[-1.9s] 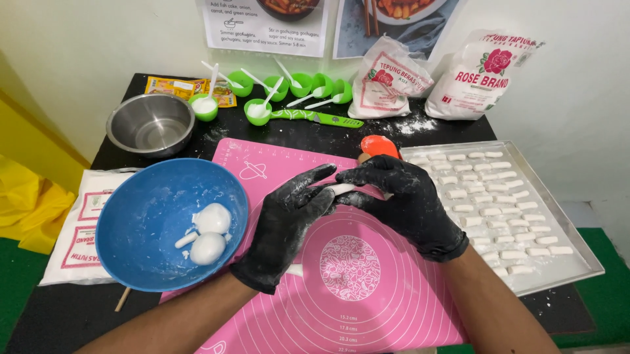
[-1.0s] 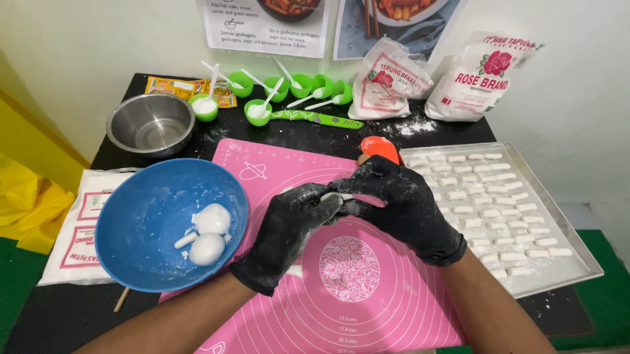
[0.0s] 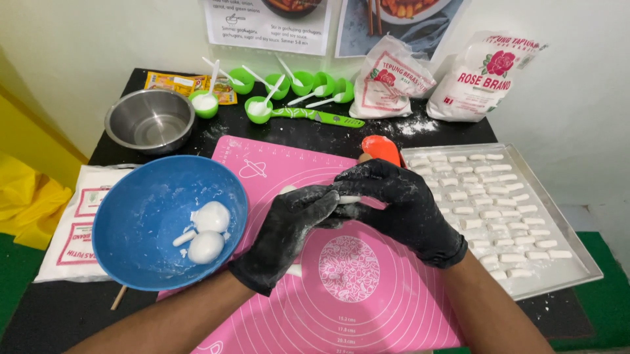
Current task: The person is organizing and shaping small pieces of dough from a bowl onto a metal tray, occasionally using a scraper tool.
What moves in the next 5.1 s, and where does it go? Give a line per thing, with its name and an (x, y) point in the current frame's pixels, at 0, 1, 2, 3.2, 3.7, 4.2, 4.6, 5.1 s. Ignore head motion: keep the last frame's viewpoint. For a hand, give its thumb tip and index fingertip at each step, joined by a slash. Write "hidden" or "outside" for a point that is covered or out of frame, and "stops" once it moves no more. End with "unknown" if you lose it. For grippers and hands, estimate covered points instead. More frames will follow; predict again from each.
small white dough stick: (348, 200) (334, 187) (338, 190) (335, 200) (346, 201) stops
left hand: (343, 197)/(352, 196) (311, 180)/(325, 161) (321, 184)/(326, 170) (336, 197)/(332, 169) (347, 202)/(343, 169) (339, 194)/(347, 172) (331, 196)/(341, 171) (330, 196)/(331, 168)
right hand: (337, 212)/(342, 184) (346, 192)/(350, 172) (342, 200)/(347, 177) (336, 210)/(339, 187) (337, 210)/(341, 187) (336, 212)/(339, 187) (339, 211)/(343, 188) (335, 208)/(339, 181)

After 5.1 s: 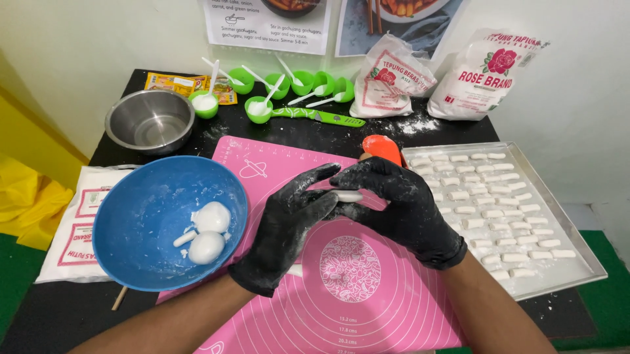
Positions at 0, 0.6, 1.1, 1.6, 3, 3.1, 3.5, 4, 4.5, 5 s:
left hand: (330, 195)/(331, 166) (332, 189)/(340, 166) (333, 194)/(343, 167) (332, 191)/(334, 163) (322, 180)/(333, 166) (332, 190)/(333, 169) (334, 189)/(336, 164) (331, 193)/(340, 168) (338, 198)/(346, 166) (331, 191)/(332, 163)

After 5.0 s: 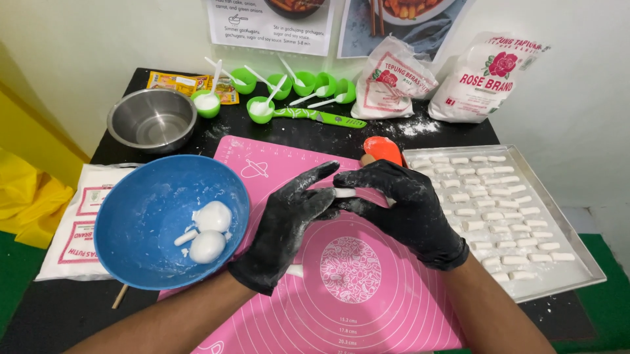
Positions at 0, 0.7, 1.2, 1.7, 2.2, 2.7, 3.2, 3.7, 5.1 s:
left hand: (333, 192)/(334, 164) (335, 192)/(332, 165) (331, 189)/(332, 170) (329, 191)/(330, 175) (332, 188)/(324, 166) (334, 191)/(328, 173) (330, 187)/(328, 171) (336, 194)/(329, 166) (325, 181)/(330, 163)
right hand: (342, 204)/(345, 176) (344, 202)/(346, 176) (347, 199)/(349, 175) (346, 195)/(347, 170) (345, 195)/(348, 168) (344, 195)/(347, 169) (344, 198)/(347, 172) (340, 206)/(345, 180) (350, 192)/(354, 171)

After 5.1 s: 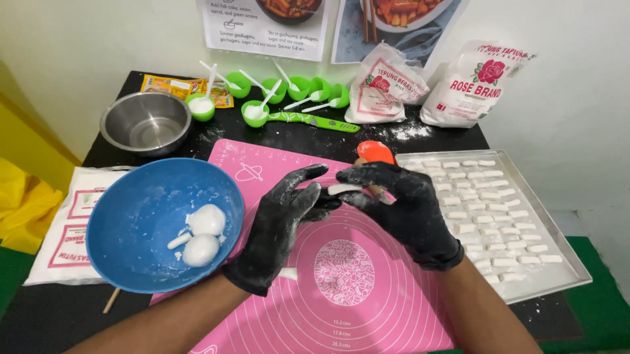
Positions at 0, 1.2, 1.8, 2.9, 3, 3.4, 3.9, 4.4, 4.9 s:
small white dough stick: (345, 189) (426, 144) (475, 194) (437, 222) (437, 222) (436, 221) stops
left hand: (319, 185)/(324, 168) (324, 198)/(326, 175) (330, 203)/(335, 182) (333, 205)/(342, 194) (333, 205)/(344, 194) (333, 205)/(344, 194) (333, 203)/(345, 191) (284, 173)/(294, 147) (296, 163)/(311, 133)
right hand: (343, 197)/(348, 176) (425, 151)/(436, 137) (470, 200)/(469, 187) (439, 229)/(437, 214) (445, 229)/(437, 218) (449, 233)/(444, 217) (457, 219)/(454, 209) (310, 288)/(297, 267) (313, 258)/(301, 246)

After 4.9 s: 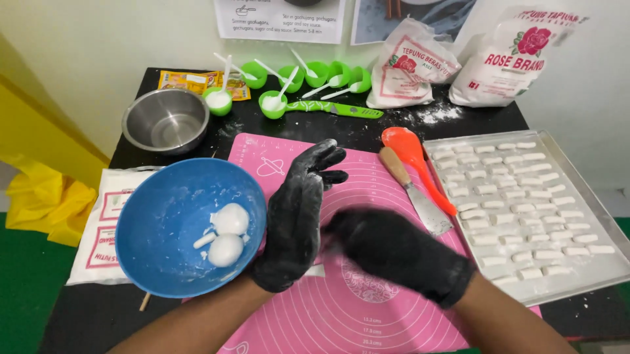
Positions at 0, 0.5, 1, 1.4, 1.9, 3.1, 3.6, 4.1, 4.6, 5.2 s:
small white dough stick: (315, 270) (315, 270) (315, 270) (315, 270) (315, 270) (332, 323) (351, 230) (345, 209) (339, 187) (337, 180)
metal scraper with wooden handle: (411, 189) (387, 178) (344, 194) (333, 197) (324, 209) (320, 266) (378, 170) (389, 163) (399, 149) (390, 166)
left hand: (321, 161)/(336, 127) (315, 161)/(319, 129) (314, 170)/(319, 138) (314, 172)/(319, 141) (313, 172)/(317, 143) (316, 168)/(321, 145) (350, 184)/(353, 161) (374, 215)/(371, 211) (353, 189)/(356, 176) (343, 180)/(345, 167)
right hand: (342, 258)/(328, 245) (382, 190)/(390, 162) (332, 199)/(337, 177) (318, 199)/(327, 179) (317, 211)/(318, 195) (318, 263)/(303, 237) (373, 163)/(379, 149) (386, 153)/(397, 134) (393, 148)/(405, 129) (395, 175)/(398, 149)

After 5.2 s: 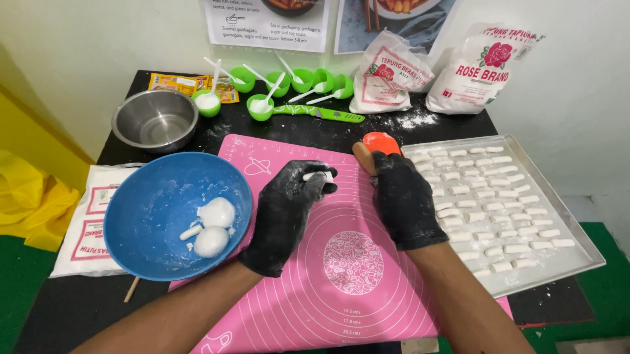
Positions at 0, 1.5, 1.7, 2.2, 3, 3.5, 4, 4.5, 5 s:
small white dough stick: (318, 177) (323, 173) (325, 177) (331, 180) (329, 181) (329, 183) (327, 184) (332, 186) (332, 185)
metal scraper with wooden handle: (369, 167) (367, 149) stops
left hand: (323, 176)/(325, 164) (306, 169)/(313, 161) (311, 169)/(311, 155) (317, 176)/(313, 157) (315, 169)/(330, 150) (327, 180)/(324, 154) (327, 178)/(325, 152) (325, 181)/(324, 155) (321, 179)/(332, 154)
right hand: (373, 175)/(376, 151) (325, 176)/(327, 160) (323, 178)/(325, 162) (320, 185)/(327, 168) (322, 190)/(334, 166) (318, 191)/(328, 172) stops

